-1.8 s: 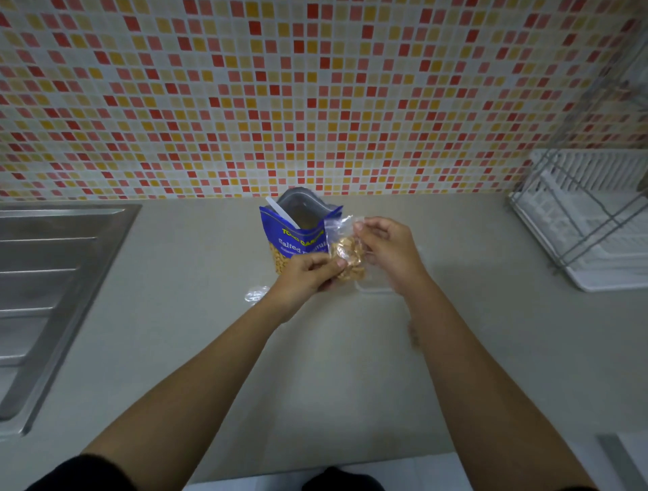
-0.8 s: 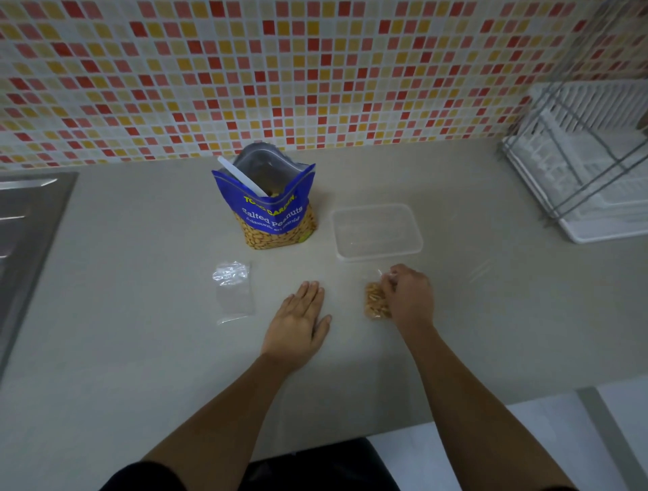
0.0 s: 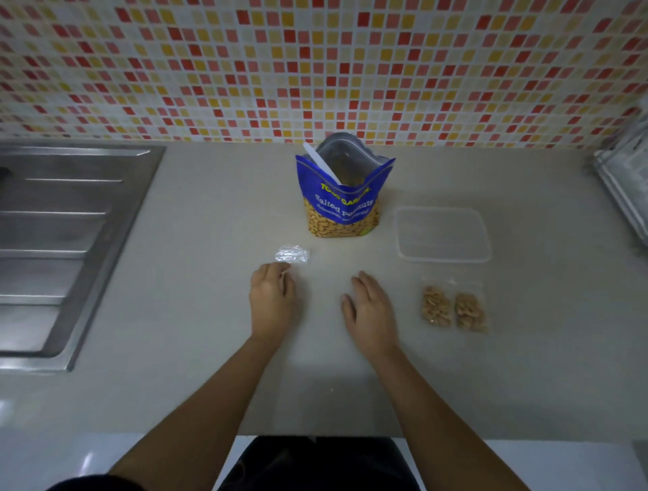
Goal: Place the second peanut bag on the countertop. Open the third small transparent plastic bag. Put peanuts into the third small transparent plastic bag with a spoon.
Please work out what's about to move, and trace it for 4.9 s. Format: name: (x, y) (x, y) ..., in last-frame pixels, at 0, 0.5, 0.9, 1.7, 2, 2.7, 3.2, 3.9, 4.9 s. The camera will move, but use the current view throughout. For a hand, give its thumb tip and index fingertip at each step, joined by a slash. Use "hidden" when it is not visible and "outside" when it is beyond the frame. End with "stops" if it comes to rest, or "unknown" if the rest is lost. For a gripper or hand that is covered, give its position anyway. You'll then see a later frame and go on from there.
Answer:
small transparent plastic bag: (293, 263) (291, 266) (289, 268) (303, 278) (309, 281) (315, 279) (333, 266) (367, 222) (386, 171)
white plastic spoon: (322, 164) (322, 164) (322, 164) (322, 164) (322, 164) (322, 164) (322, 164) (322, 164) (341, 171)
left hand: (282, 276)/(284, 269) (284, 276)/(277, 274) (273, 273)/(274, 281) (287, 266)/(292, 266) (302, 274)/(302, 271) (289, 263)/(291, 277) (308, 253)/(315, 253) (310, 146)/(294, 143) (329, 140)/(326, 154)
right hand: (348, 297)/(354, 285) (337, 299)/(357, 273) (337, 299)/(357, 272) (324, 282)/(351, 248) (334, 279)/(358, 237) (347, 272)/(365, 242) (324, 287)/(333, 229) (342, 235)/(360, 208) (360, 188)/(378, 163)

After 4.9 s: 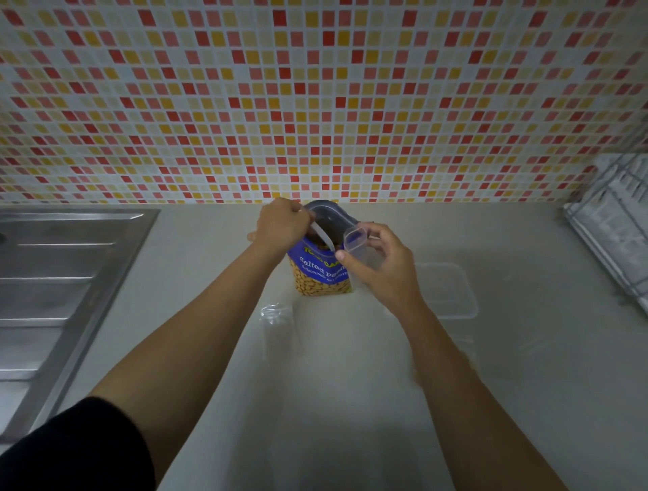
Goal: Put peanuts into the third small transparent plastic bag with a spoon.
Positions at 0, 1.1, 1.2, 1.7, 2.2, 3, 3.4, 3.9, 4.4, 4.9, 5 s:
small transparent plastic bag: (358, 244) (343, 226) (340, 224) (352, 205) (365, 232) (372, 235) (374, 221) (339, 224) (344, 213) (368, 243) (369, 244)
white plastic spoon: (322, 235) (284, 196) (286, 189) (293, 134) (327, 230) (321, 223) (303, 223) (284, 183) (306, 136) (315, 234) (306, 225)
left hand: (310, 208)/(308, 220) (249, 171)/(252, 176) (253, 159)/(257, 163) (262, 75)/(271, 87) (326, 208)/(321, 215) (300, 192)/(306, 204) (272, 194)/(280, 203) (253, 151)/(261, 160) (284, 78)/(292, 95) (314, 219)/(307, 215) (305, 205)/(296, 197)
right hand: (339, 253)/(356, 229) (323, 236)/(344, 208) (318, 232)/(339, 206) (332, 207)/(354, 187) (348, 230)/(365, 215) (354, 231)/(372, 214) (355, 217)/(376, 200) (318, 228)/(338, 203) (323, 215)/(347, 197) (357, 212)/(378, 209) (359, 212)/(381, 209)

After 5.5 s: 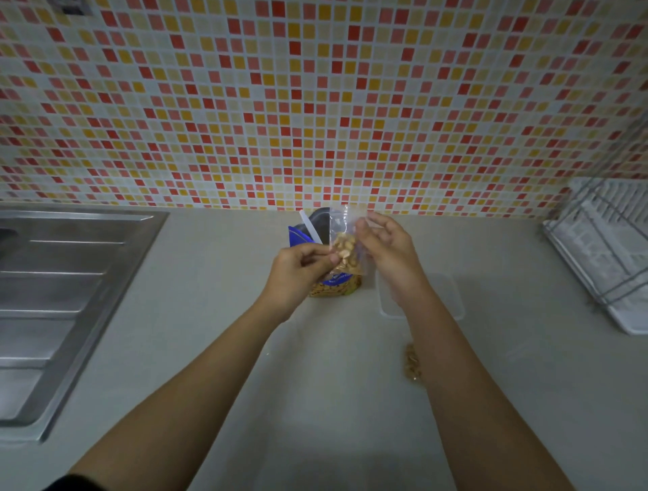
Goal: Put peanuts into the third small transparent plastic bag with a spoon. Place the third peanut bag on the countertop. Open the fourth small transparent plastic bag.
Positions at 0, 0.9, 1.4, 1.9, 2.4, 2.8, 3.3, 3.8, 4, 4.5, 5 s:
small transparent plastic bag: (346, 243) (385, 357) stops
small transparent plastic bag: (282, 327) (282, 327) (282, 327) (282, 327) (273, 326) (274, 328) (277, 332) (301, 336) (311, 342) (317, 334) (328, 340)
left hand: (335, 259)/(336, 252) (345, 375)/(336, 353) (347, 368)/(338, 342) (252, 343)/(243, 323) (244, 349)/(232, 325) (232, 334)/(237, 333) (255, 341)/(253, 328) (274, 316)/(271, 306) (291, 336)/(295, 317) (305, 325)/(310, 326) (315, 332)/(312, 325)
right hand: (353, 223)/(362, 217) (388, 344)/(392, 343) (388, 338)/(396, 328) (294, 333)/(303, 327) (281, 333)/(294, 315) (284, 333)/(288, 326) (292, 331)/(298, 336) (310, 342)/(316, 336) (317, 343)/(323, 333) (339, 338)/(354, 314) (346, 338)/(365, 313)

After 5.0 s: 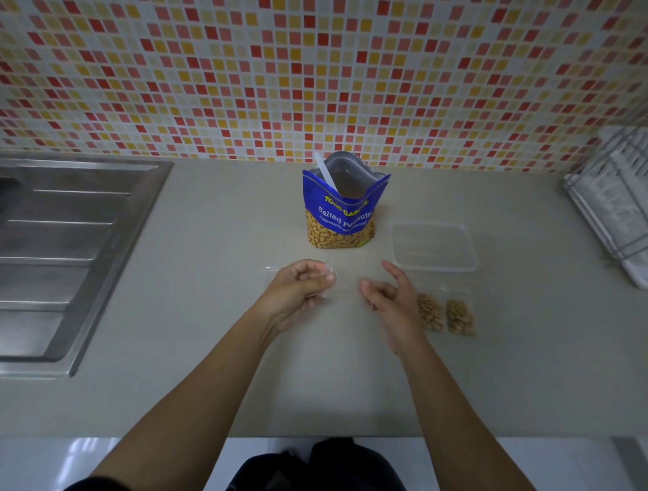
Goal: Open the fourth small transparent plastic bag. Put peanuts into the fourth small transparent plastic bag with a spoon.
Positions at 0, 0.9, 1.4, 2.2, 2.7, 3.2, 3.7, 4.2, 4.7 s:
small transparent plastic bag: (344, 284) (338, 280) (334, 276) (379, 202) (375, 192) (379, 189) (386, 179) (367, 172) (377, 165)
white plastic spoon: (326, 172) (326, 172) (326, 172) (346, 183) (325, 170) (339, 178) (318, 169) (314, 131) (319, 76)
left hand: (331, 277)/(328, 270) (311, 273)/(319, 270) (316, 266)/(321, 267) (342, 164)/(338, 165) (333, 171)/(324, 174) (328, 159)/(332, 167) (292, 142)/(297, 148) (287, 98)/(292, 103) (309, 41)/(312, 56)
right hand: (361, 284)/(380, 262) (330, 301)/(345, 257) (319, 294)/(330, 254) (367, 201)/(380, 184) (362, 195)/(372, 180) (364, 192)/(372, 179) (367, 181)/(384, 160) (347, 175)/(365, 153) (361, 163)/(380, 147)

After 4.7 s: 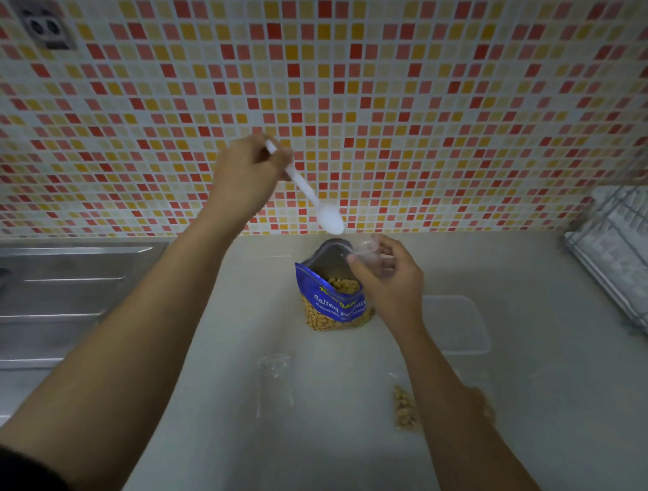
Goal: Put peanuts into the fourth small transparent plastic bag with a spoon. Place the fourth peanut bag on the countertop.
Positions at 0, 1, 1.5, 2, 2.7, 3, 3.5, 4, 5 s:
small transparent plastic bag: (371, 258) (390, 282) (380, 273) (367, 271) (385, 289) (388, 290) (374, 297) (371, 402) (370, 412)
white plastic spoon: (304, 186) (331, 264) (305, 255) (317, 224) (329, 273) (309, 268) stops
left hand: (293, 155)/(297, 166) (308, 239)/(315, 247) (276, 236)/(276, 237) (299, 186)/(304, 195) (329, 255)/(326, 259) (315, 251)/(313, 238) (355, 300)/(361, 297) (286, 383)/(285, 367) (283, 412)/(272, 389)
right hand: (354, 257)/(372, 239) (372, 275)/(382, 257) (359, 276)/(379, 250) (340, 272)/(362, 247) (375, 260)/(393, 254) (380, 253)/(397, 250) (379, 269)/(378, 263) (374, 373)/(375, 373) (379, 383)/(384, 363)

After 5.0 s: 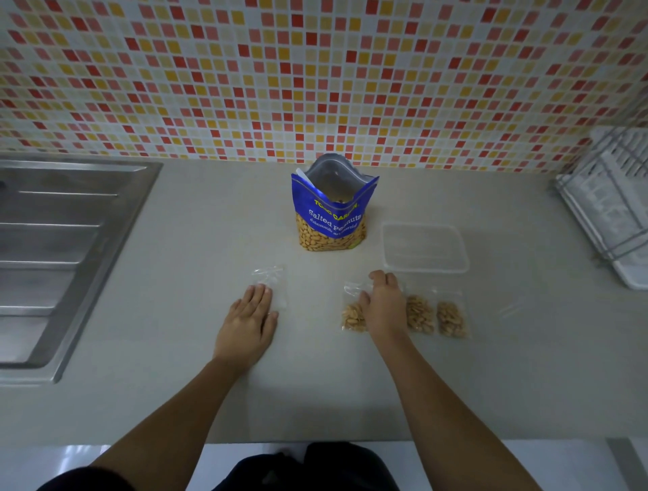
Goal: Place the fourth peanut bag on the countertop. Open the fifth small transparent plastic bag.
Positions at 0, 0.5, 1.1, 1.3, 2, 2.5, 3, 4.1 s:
small transparent plastic bag: (269, 282) (266, 288) (252, 292) (264, 289) (303, 277) (314, 271) (323, 271) (354, 232)
left hand: (276, 312)/(266, 297) (266, 308)/(248, 284) (266, 302)/(240, 269) (261, 286)/(261, 276) (294, 268)/(298, 272) (301, 260)/(307, 262) (294, 265)/(300, 263) (292, 176)/(284, 171)
right hand: (365, 292)/(370, 277) (294, 301)/(298, 292) (275, 298)/(276, 297) (282, 290)/(282, 283) (321, 271)/(335, 241) (336, 268)/(341, 248) (352, 267)/(357, 249) (334, 246)/(348, 224)

